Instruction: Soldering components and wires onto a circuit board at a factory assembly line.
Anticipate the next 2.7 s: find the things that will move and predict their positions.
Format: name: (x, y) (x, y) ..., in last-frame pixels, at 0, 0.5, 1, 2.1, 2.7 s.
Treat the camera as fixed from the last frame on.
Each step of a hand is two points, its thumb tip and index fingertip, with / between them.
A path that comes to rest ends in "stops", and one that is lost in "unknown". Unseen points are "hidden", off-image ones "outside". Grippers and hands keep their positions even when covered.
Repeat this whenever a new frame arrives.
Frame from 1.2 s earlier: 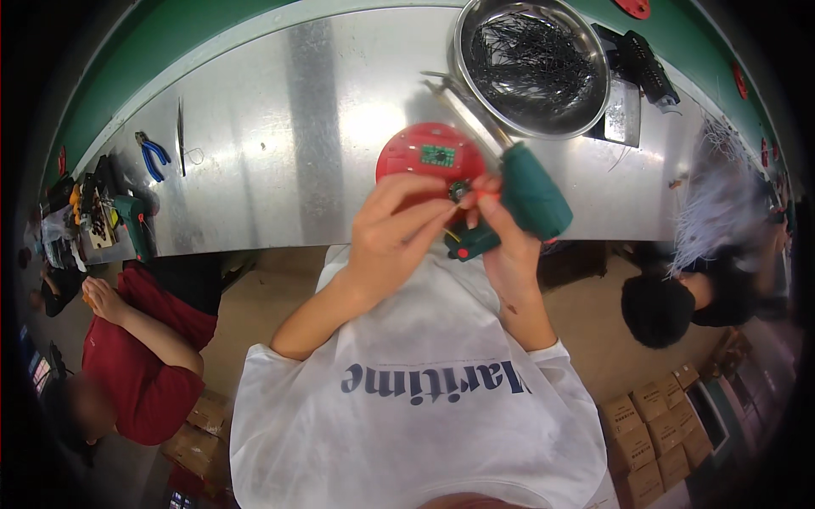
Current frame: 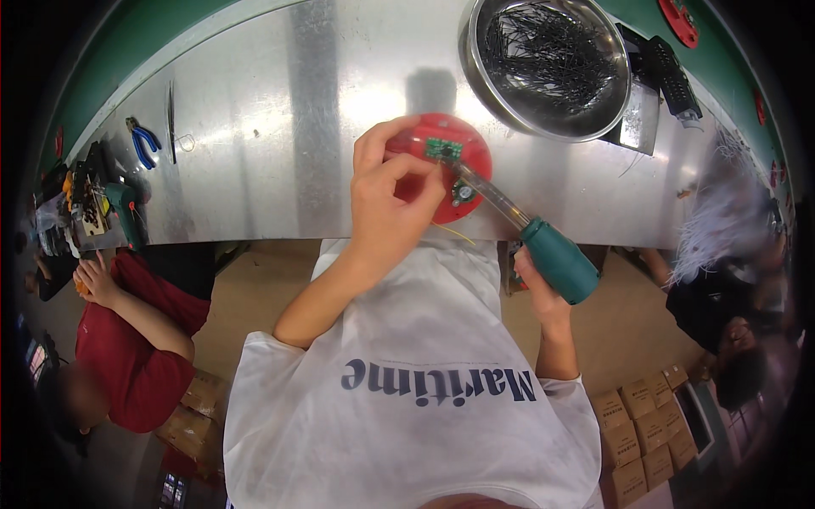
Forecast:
green soldering gun: (545, 244) (551, 244) (585, 228) (599, 233) (601, 231)
red round base with green circuit board: hidden (442, 166) (442, 169) outside outside
right hand: (514, 260)/(523, 248) (519, 261)/(527, 245) (564, 246)/(557, 228) (587, 244)/(568, 229) (589, 240)/(570, 227)

